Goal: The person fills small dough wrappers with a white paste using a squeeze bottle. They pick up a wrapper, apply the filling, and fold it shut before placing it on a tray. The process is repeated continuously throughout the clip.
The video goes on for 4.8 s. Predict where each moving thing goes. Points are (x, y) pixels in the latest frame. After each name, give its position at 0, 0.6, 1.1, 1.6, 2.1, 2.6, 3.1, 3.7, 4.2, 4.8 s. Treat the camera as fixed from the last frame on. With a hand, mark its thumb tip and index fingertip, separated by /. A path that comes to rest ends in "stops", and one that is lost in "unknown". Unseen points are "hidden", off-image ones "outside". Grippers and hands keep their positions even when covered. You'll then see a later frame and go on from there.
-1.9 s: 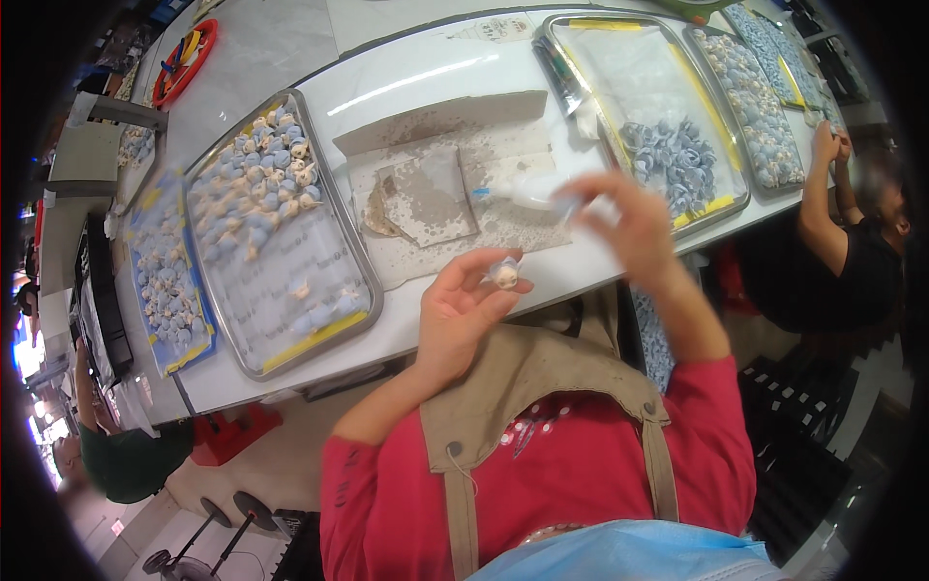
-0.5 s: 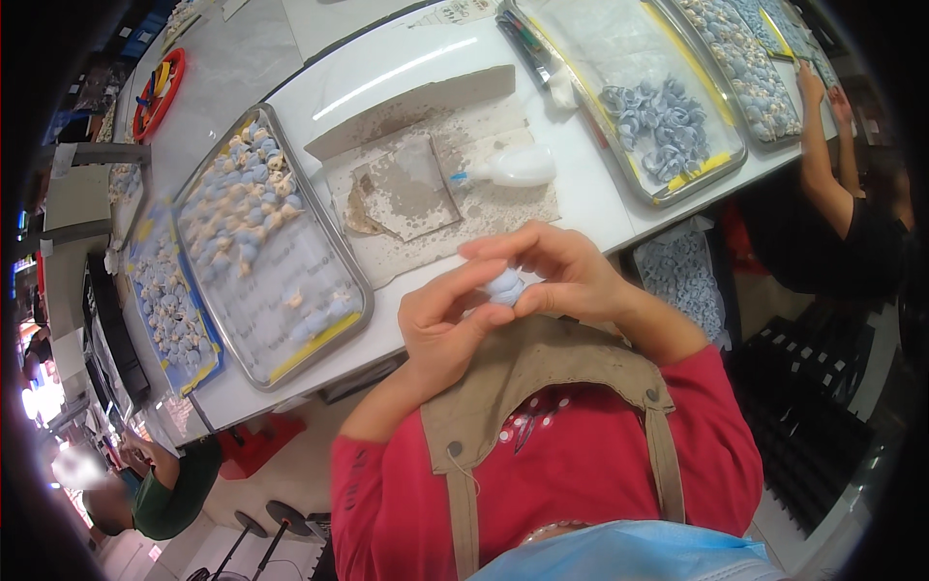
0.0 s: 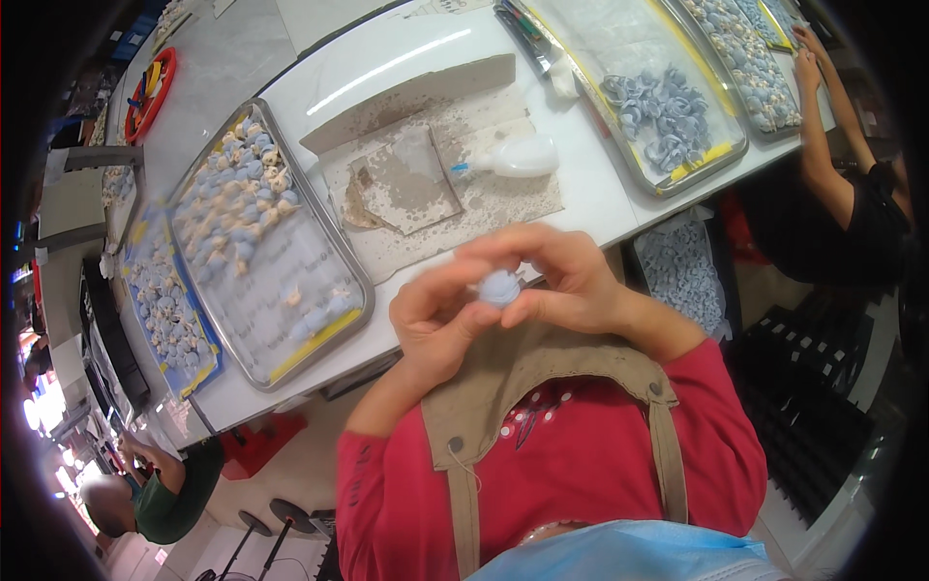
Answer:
white squeeze bottle with blue nozzle: (518, 157) (518, 157) (518, 157) (525, 171) (599, 236) (566, 265) (578, 253) (532, 171) (509, 153) (509, 153)
small cream and blue figurine head: hidden hidden hidden (390, 249) (489, 249) (480, 257) (486, 256) (473, 273) (484, 262) (500, 241)
left hand: (496, 316)/(462, 238) (483, 301)/(463, 227) (257, 284)/(237, 278) (372, 257)/(380, 235) (495, 266)/(481, 227) (494, 272)/(477, 236) (489, 268)/(476, 237) (468, 288)/(466, 243) (480, 276)/(476, 237) (505, 262)/(495, 217)
right hand: (505, 318)/(484, 261) (499, 318)/(474, 270) (550, 137)/(550, 113) (534, 186)/(544, 157) (591, 247)/(610, 212) (553, 280)/(581, 238) (566, 266)/(593, 232) (540, 167)/(549, 154) (618, 84)/(620, 72) (590, 97)/(581, 78)

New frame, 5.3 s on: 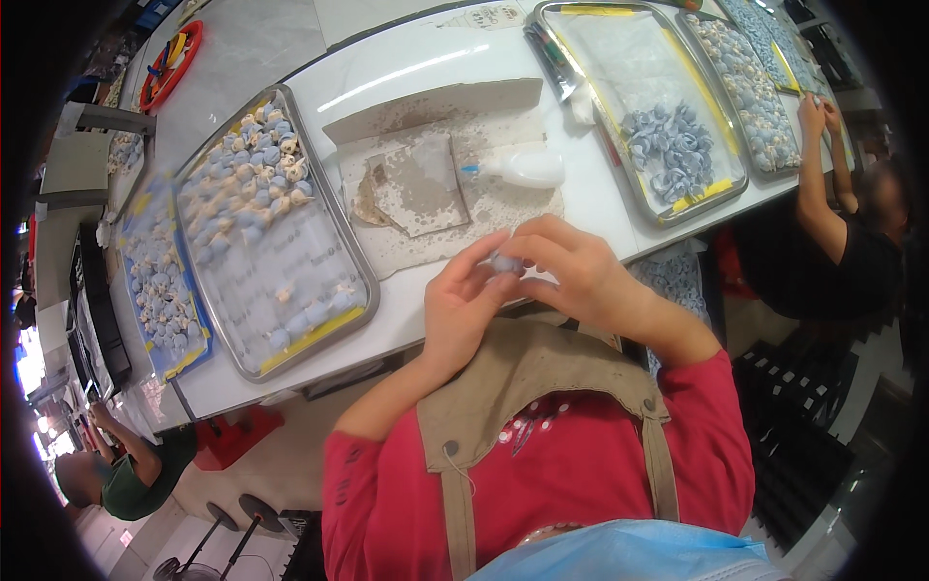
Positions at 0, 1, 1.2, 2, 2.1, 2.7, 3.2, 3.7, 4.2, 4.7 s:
white squeeze bottle with blue nozzle: (525, 168) (525, 168) (525, 168) (525, 168) (525, 168) (529, 166) (575, 197) (587, 274) (584, 269) (582, 264)
small cream and blue figurine head: (504, 266) (519, 288) (517, 297) (401, 283) (306, 273) (320, 269) stops
small blue shell piece: (505, 261) (519, 286) (517, 294) (401, 281) (306, 271) (320, 268) stops
left hand: (513, 283)/(501, 234) (520, 303)/(519, 259) (519, 320)/(519, 276) (418, 287)/(403, 260) (336, 266)/(317, 248) (247, 241)/(247, 226) (487, 273)/(481, 240) (495, 290)/(480, 249) (489, 286)/(476, 248) (487, 285)/(474, 247)
right hand: (521, 285)/(514, 251) (531, 296)/(521, 248) (528, 319)/(513, 266) (512, 304)/(501, 254) (526, 273)/(517, 235) (556, 162)/(561, 142) (571, 211)/(582, 189) (569, 285)/(596, 253) (566, 280)/(591, 249) (565, 272)/(593, 246)

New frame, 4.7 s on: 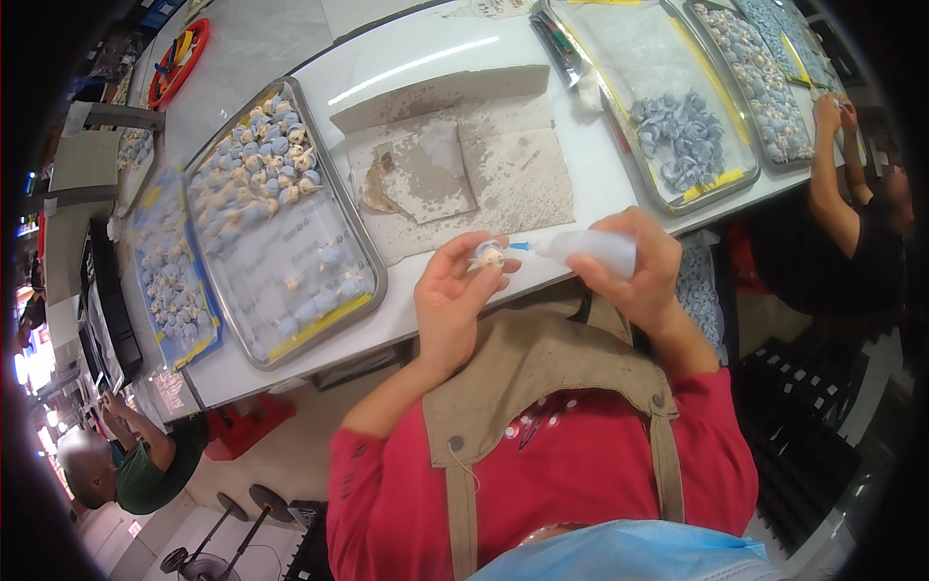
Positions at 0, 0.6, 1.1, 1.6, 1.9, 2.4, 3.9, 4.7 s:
white squeeze bottle with blue nozzle: (589, 250) (526, 159) (528, 144) stops
small cream and blue figurine head: (491, 256) (486, 256) (512, 256) (508, 248) (502, 250) (504, 260) (517, 288) (282, 245)
small blue shell piece: hidden hidden hidden (519, 249) (506, 250) (505, 257) (517, 285) (282, 243)
left hand: (494, 272)/(481, 234) (487, 272)/(479, 230) (511, 271)/(507, 233) (500, 255)/(504, 223) (496, 260)/(498, 226) (508, 271)/(508, 240) (509, 297)/(463, 210) (307, 241)/(289, 230)
right hand: (573, 258)/(601, 232) (539, 157)/(549, 147) (642, 113)/(630, 89) (527, 259)/(526, 224) (523, 269)/(520, 240) (531, 264)/(531, 256) (528, 299)/(509, 268) (528, 237)/(517, 204)

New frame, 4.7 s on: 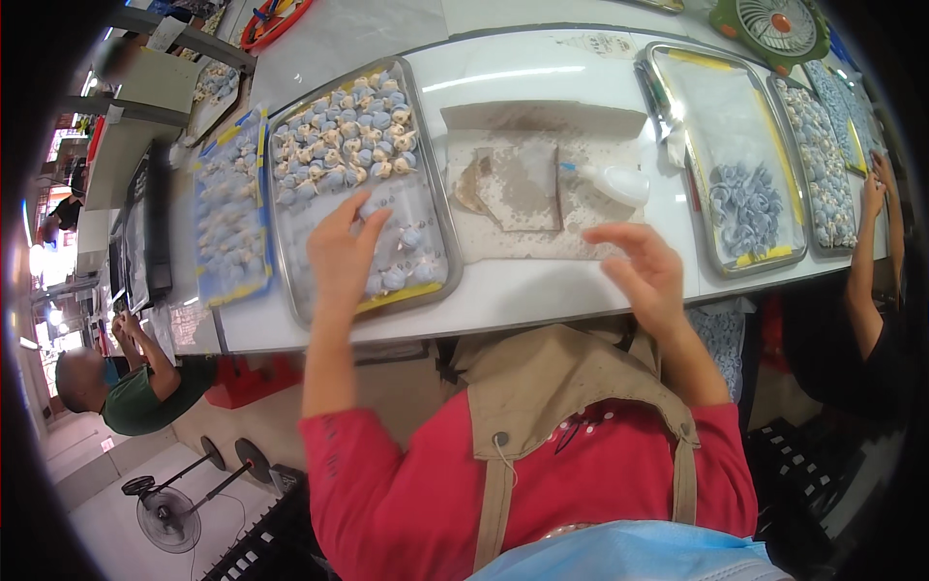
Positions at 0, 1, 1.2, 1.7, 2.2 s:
white squeeze bottle with blue nozzle: (615, 182) (650, 212) (661, 232) (664, 251) (671, 287)
small cream and blue figurine head: hidden (540, 219) (583, 248) (568, 249) (578, 265)
left hand: (391, 217)/(375, 202) (520, 241)/(519, 213) (573, 257)/(570, 229) (563, 256)/(565, 218) (578, 281)/(573, 244)
right hand: (604, 266)/(601, 234) (648, 225)/(651, 205) (661, 244)/(660, 224) (672, 255)/(665, 237) (665, 293)/(679, 270)

